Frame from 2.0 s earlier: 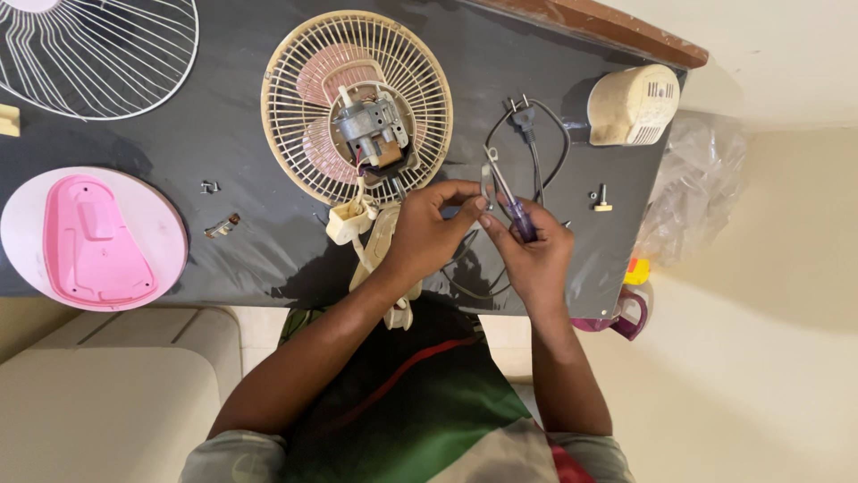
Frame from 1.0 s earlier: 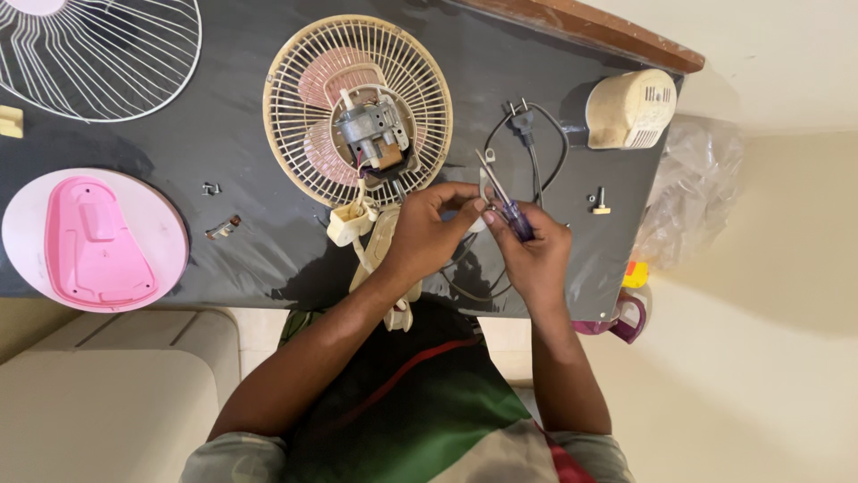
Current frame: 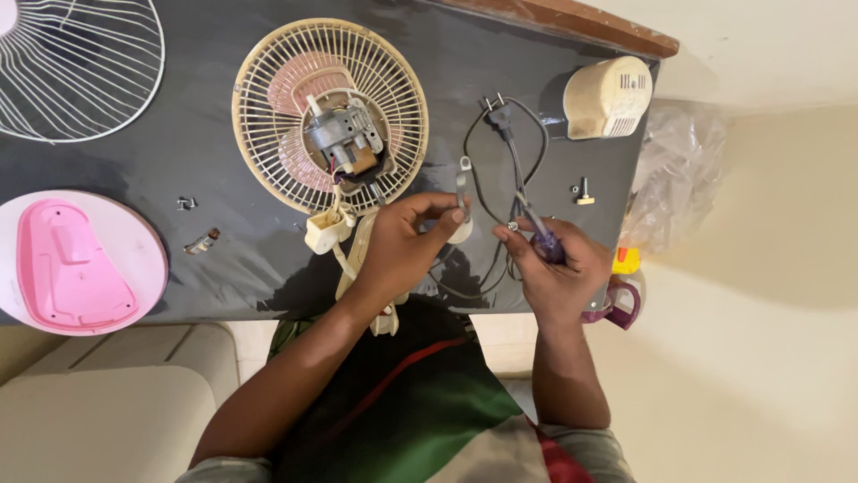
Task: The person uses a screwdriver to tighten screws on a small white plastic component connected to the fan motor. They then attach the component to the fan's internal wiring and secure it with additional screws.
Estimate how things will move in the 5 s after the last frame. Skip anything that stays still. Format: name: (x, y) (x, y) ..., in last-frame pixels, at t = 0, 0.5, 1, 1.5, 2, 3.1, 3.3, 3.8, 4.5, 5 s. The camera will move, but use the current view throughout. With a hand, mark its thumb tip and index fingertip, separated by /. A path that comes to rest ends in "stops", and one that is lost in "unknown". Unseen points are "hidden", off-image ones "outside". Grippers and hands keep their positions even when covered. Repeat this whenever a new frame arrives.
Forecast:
purple-handled screwdriver: (536, 228) (490, 165) (468, 153) (383, 196) (359, 203) (417, 192) (409, 189) (407, 185) (401, 180) (395, 177)
white plastic gear with metal link arm: (463, 207) (414, 213) (258, 185) (279, 185) (312, 199) (330, 199) stops
small metal screw: (512, 227) (489, 208) (468, 191) (450, 177) (450, 177) hidden hidden hidden hidden hidden
left hand: (460, 217)/(465, 202) (412, 223)/(417, 203) (265, 196)/(264, 176) (285, 186)/(284, 166) (314, 203)/(315, 192) (333, 202)/(332, 190) (324, 201)/(325, 190) (329, 201)/(328, 189) stops
right hand: (504, 229)/(526, 224) (478, 186)/(486, 174) (454, 173)/(469, 159) (372, 213)/(375, 198) (359, 217)/(366, 207) (421, 208)/(412, 184) (414, 205)/(403, 181) (412, 199)/(404, 179) (411, 195)/(391, 174) (402, 193)/(392, 170)

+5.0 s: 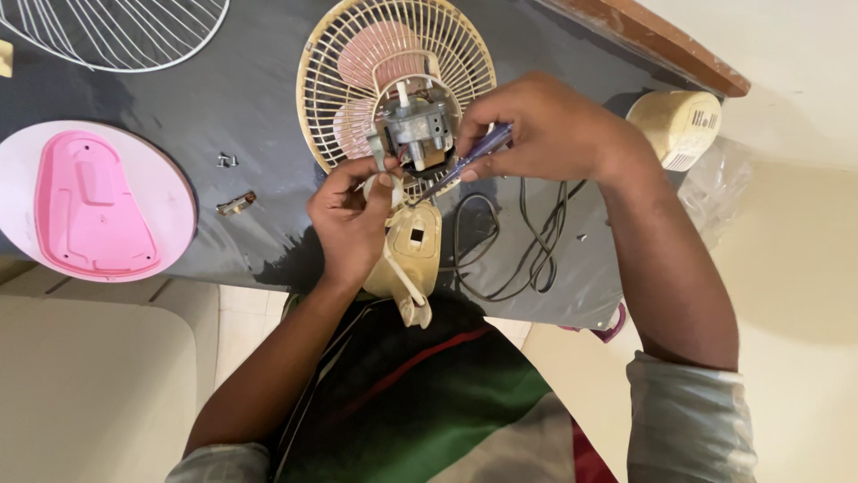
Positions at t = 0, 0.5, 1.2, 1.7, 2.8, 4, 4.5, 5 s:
purple-handled screwdriver: (465, 162) (474, 165) (472, 171) (476, 181) (469, 181) (473, 188) (474, 188) (475, 205)
white plastic gear with metal link arm: (379, 172) (377, 168) (381, 169) (354, 170) stops
left hand: (384, 174)/(388, 162) (381, 170)/(385, 158) (385, 174)/(388, 161) (361, 170)/(363, 161) (364, 162)/(357, 150) stops
right hand: (470, 181)/(463, 154) (484, 180)/(477, 155) (476, 166)/(476, 159) (487, 171)/(532, 190) (479, 191)/(479, 174) (478, 190)/(508, 184) (482, 189)/(507, 187) (487, 207)/(508, 210)

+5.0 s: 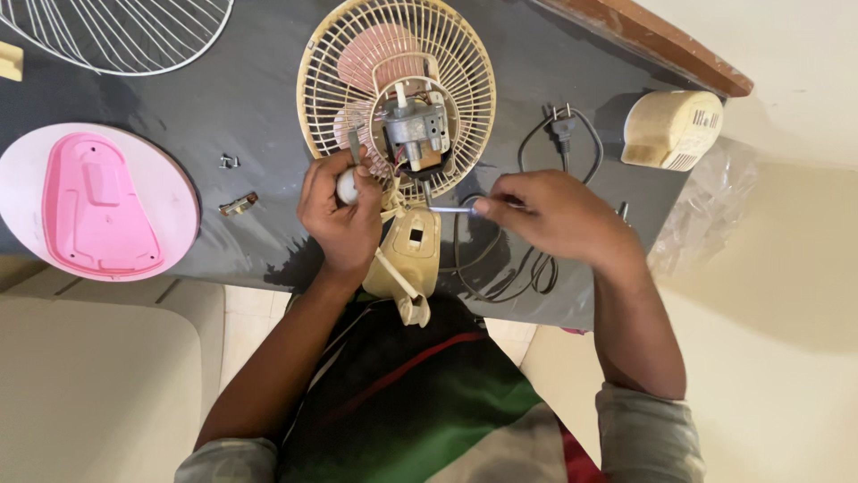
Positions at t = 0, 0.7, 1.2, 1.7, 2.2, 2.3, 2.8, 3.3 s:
purple-handled screwdriver: (472, 209) (429, 198) (409, 199) (411, 211) (401, 202) (401, 206) (401, 198) (410, 205)
right hand: (484, 212)/(505, 214) (401, 202)/(419, 199) (399, 204)/(408, 196) (414, 214)/(407, 192) (405, 210)/(412, 199) (410, 213)/(405, 194) stops

